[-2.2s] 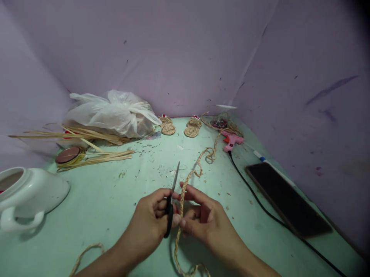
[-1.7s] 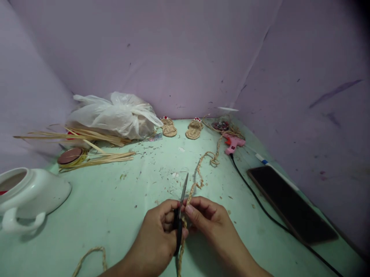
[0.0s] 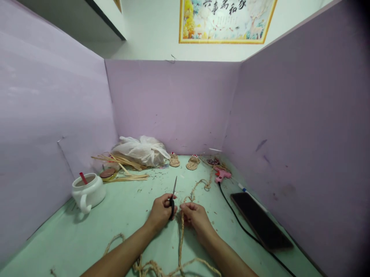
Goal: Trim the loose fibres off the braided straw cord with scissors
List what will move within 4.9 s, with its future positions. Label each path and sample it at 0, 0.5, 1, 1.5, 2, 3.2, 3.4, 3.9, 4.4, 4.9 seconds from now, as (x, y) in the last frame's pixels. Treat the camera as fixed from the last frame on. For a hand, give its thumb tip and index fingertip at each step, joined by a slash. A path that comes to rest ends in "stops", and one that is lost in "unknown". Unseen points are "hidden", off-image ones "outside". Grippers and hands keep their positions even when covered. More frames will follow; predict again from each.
black-handled scissors: (172, 198) (175, 201) (174, 199) (173, 197) (173, 198) (175, 208) (176, 209) (174, 204) (175, 208) (175, 208)
braided straw cord: (183, 214) (184, 206) (186, 203) (186, 208) (186, 211) (193, 214) (194, 215) (192, 214) (193, 217) (192, 219)
right hand: (179, 203)/(183, 210) (180, 202)/(181, 211) (183, 200)/(181, 208) (183, 200)/(184, 208) (182, 203)/(181, 204) (186, 201)/(187, 200) (187, 204)/(187, 199) (185, 202)/(186, 199) (183, 204)/(186, 201) (182, 205)/(184, 203)

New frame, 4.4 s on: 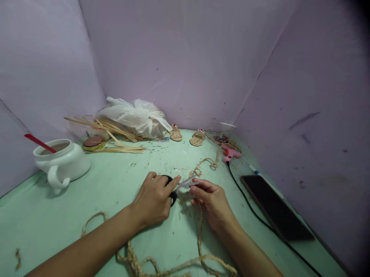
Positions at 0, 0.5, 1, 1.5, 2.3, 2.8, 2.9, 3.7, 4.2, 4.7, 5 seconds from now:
black-handled scissors: (175, 189) (175, 188) (174, 188) (176, 187) (174, 181) (170, 175) (171, 176) (175, 188) (177, 188) (176, 187) (174, 177)
braided straw cord: (200, 204) (199, 206) (200, 207) (200, 206) (197, 203) (196, 202) (197, 202) (201, 202) (196, 197) (194, 195) (196, 193)
left hand: (169, 196)/(180, 178) (168, 195)/(179, 177) (167, 194)/(179, 179) (170, 195)/(179, 176) (165, 190)/(178, 177) (163, 186)/(173, 174) (163, 186)/(173, 175) (167, 195)/(178, 180) (168, 196)/(181, 179) (164, 196)/(179, 180) (166, 191)/(179, 181)
right hand: (189, 187)/(191, 183) (187, 189)/(188, 185) (187, 189)/(190, 186) (191, 186)/(192, 177) (189, 187)/(190, 178) (191, 184)/(191, 181) (192, 185)/(194, 183) (194, 185)/(196, 181) (191, 189)/(198, 175) (192, 187)/(201, 175) (193, 185)/(196, 178)

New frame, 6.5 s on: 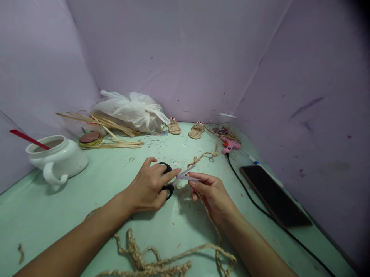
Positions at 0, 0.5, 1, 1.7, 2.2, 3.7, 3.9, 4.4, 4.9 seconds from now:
black-handled scissors: (175, 179) (175, 180) (178, 180) (169, 171) (163, 164) (160, 162) (161, 162) (176, 181) (173, 178)
braided straw cord: (199, 195) (197, 194) (198, 193) (172, 200) (176, 198) (177, 186) (177, 188) (196, 190) (197, 190)
left hand: (165, 188)/(180, 171) (164, 189)/(180, 171) (166, 190)/(182, 176) (179, 176)/(177, 173) (175, 176)/(167, 164) (174, 171)/(164, 163) (174, 170)/(165, 163) (167, 191)/(177, 172) (162, 184)/(177, 171)
right hand: (190, 183)/(187, 175) (188, 182)/(188, 175) (189, 179)/(189, 178) (177, 215)/(173, 208) (172, 193)/(172, 198) (180, 190)/(177, 187) (177, 188)/(177, 187) (191, 179)/(191, 174) (192, 176)/(192, 173)

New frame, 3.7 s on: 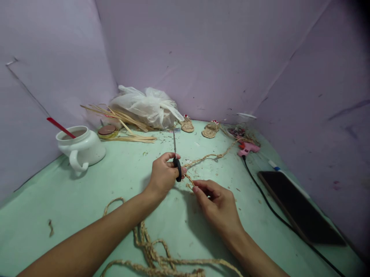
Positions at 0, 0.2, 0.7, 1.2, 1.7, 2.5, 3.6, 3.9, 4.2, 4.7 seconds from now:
black-handled scissors: (176, 158) (177, 159) (191, 178) (187, 175) (188, 175) (188, 173) (186, 171) (186, 170) (186, 169) (188, 173)
braided straw cord: (193, 184) (193, 186) (214, 191) (215, 190) (216, 191) (220, 187) (219, 185) (221, 186) (222, 189) (221, 192)
left hand: (190, 169)/(179, 159) (190, 167)/(181, 159) (182, 187)/(193, 170) (177, 180)/(192, 169) (180, 184)/(192, 168) (179, 180)/(190, 165) (175, 174)/(190, 163) (175, 175)/(190, 165) (175, 176)/(190, 163) (177, 177)/(191, 167)
right hand: (195, 188)/(191, 185) (193, 186)/(192, 185) (209, 178)/(208, 173) (211, 176)/(209, 172) (211, 174)/(209, 170) (213, 170)/(210, 172) (215, 171)/(210, 174) (215, 172)/(210, 170) (215, 174)/(213, 166) (214, 175)/(216, 171)

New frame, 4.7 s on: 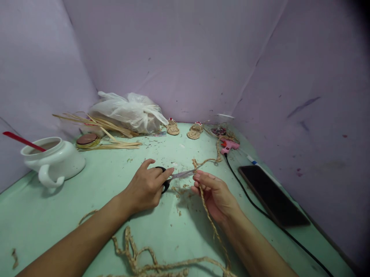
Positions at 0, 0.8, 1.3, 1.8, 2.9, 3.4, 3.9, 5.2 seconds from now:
black-handled scissors: (172, 177) (173, 178) (174, 181) (170, 171) (174, 181) (174, 181) (170, 174) (173, 184)
braided straw cord: (201, 192) (196, 193) (194, 194) (196, 192) (191, 182) (188, 181) (191, 185) (188, 187)
left hand: (161, 182)/(174, 170) (163, 186)/(175, 167) (164, 188)/(178, 170) (159, 182)/(173, 173) (163, 189)/(176, 169) (160, 190)/(176, 174) (170, 189)/(172, 179) (163, 195)/(175, 173)
right hand: (194, 176)/(197, 172) (190, 179)/(193, 175) (188, 182)/(190, 178) (189, 179)/(193, 178) (188, 181)/(183, 179) (187, 181)/(185, 182) (187, 184)/(185, 177) (185, 184)/(181, 181)

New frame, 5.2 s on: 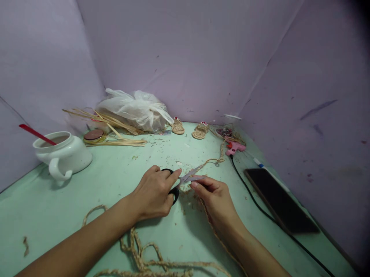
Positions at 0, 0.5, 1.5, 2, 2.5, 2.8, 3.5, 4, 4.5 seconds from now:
black-handled scissors: (179, 183) (178, 182) (177, 174) (177, 174) (177, 176) (177, 174) (177, 176) (176, 172) (178, 175)
braided straw cord: (194, 187) (194, 187) (199, 187) (201, 187) (201, 190) (201, 188) (202, 192) (199, 191) (203, 191)
left hand: (169, 193)/(181, 172) (168, 193)/(181, 173) (169, 186)/(179, 169) (168, 185)/(178, 169) (168, 185)/(177, 168) (169, 185)/(179, 167) (168, 182)/(181, 166) (167, 182)/(181, 170) (168, 188)/(181, 171)
right hand: (191, 183)/(187, 180) (191, 184)/(187, 180) (196, 177)/(193, 171) (197, 175)/(193, 170) (196, 176)/(194, 172) (197, 176)/(196, 172) (197, 178)/(195, 175) (198, 178)/(195, 174) (202, 172)/(197, 172)

